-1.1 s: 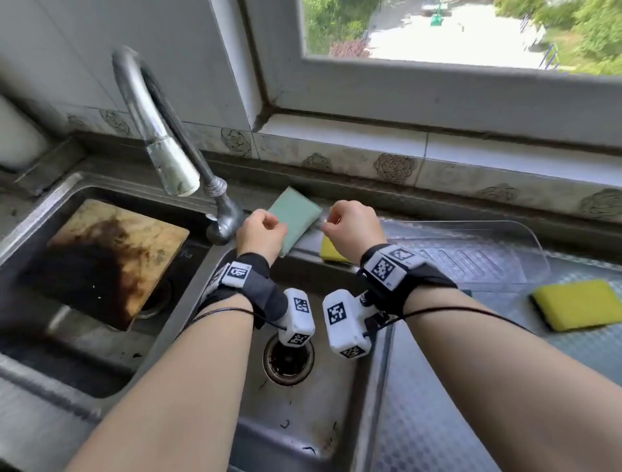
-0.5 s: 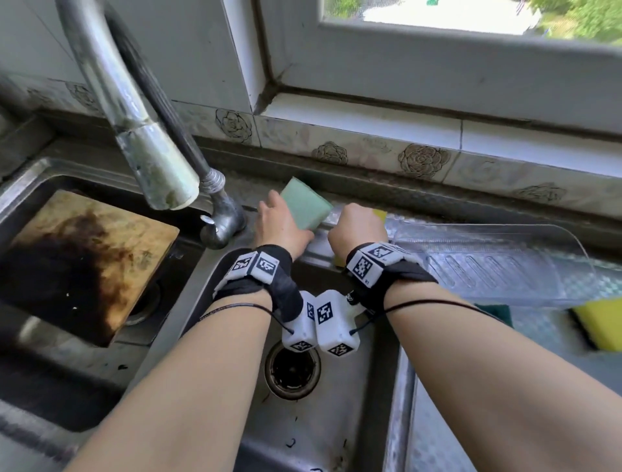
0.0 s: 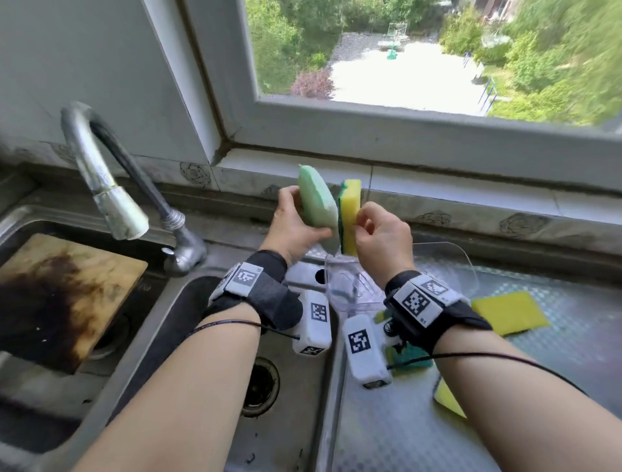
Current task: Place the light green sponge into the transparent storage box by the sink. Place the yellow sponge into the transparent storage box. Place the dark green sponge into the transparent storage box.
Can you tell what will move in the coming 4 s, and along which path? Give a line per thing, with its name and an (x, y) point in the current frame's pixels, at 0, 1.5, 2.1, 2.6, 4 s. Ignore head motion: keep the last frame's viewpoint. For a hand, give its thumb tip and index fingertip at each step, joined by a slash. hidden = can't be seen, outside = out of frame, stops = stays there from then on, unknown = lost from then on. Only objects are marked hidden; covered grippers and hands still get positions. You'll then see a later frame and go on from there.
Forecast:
light green sponge: (317, 201) (369, 248) (384, 242) (392, 249) (392, 249)
yellow sponge with green backing: (350, 214) (399, 258) (424, 252) stops
dark green and yellow sponge: (412, 357) (412, 357) (412, 357) (412, 357) (451, 268)
yellow sponge: (449, 397) (449, 397) (449, 397) (449, 397) (532, 380)
left hand: (327, 231)/(303, 191) (365, 277)/(362, 246) (375, 271)/(374, 246) (399, 313)/(390, 305) (440, 264)/(426, 256)
right hand: (359, 226)/(350, 226) (404, 294)/(399, 273) (420, 289)/(411, 261) (471, 337)/(465, 334) (511, 345)/(505, 340)

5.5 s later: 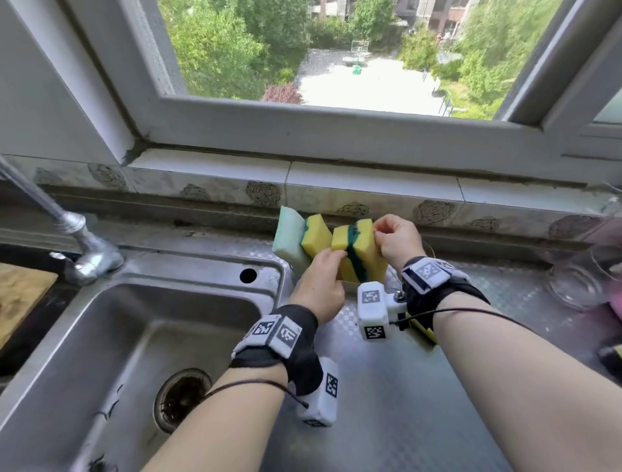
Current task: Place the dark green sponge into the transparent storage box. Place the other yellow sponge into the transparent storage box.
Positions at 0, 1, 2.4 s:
dark green and yellow sponge: (344, 250) hidden (332, 249)
yellow sponge: (367, 249) (386, 276) (370, 232)
yellow sponge: (423, 333) (423, 333) (398, 249)
left hand: (336, 279)/(345, 251) (372, 240)/(380, 235) (373, 265)/(385, 242)
right hand: (373, 232)/(369, 235) (436, 231)/(433, 236) (411, 245)/(388, 228)

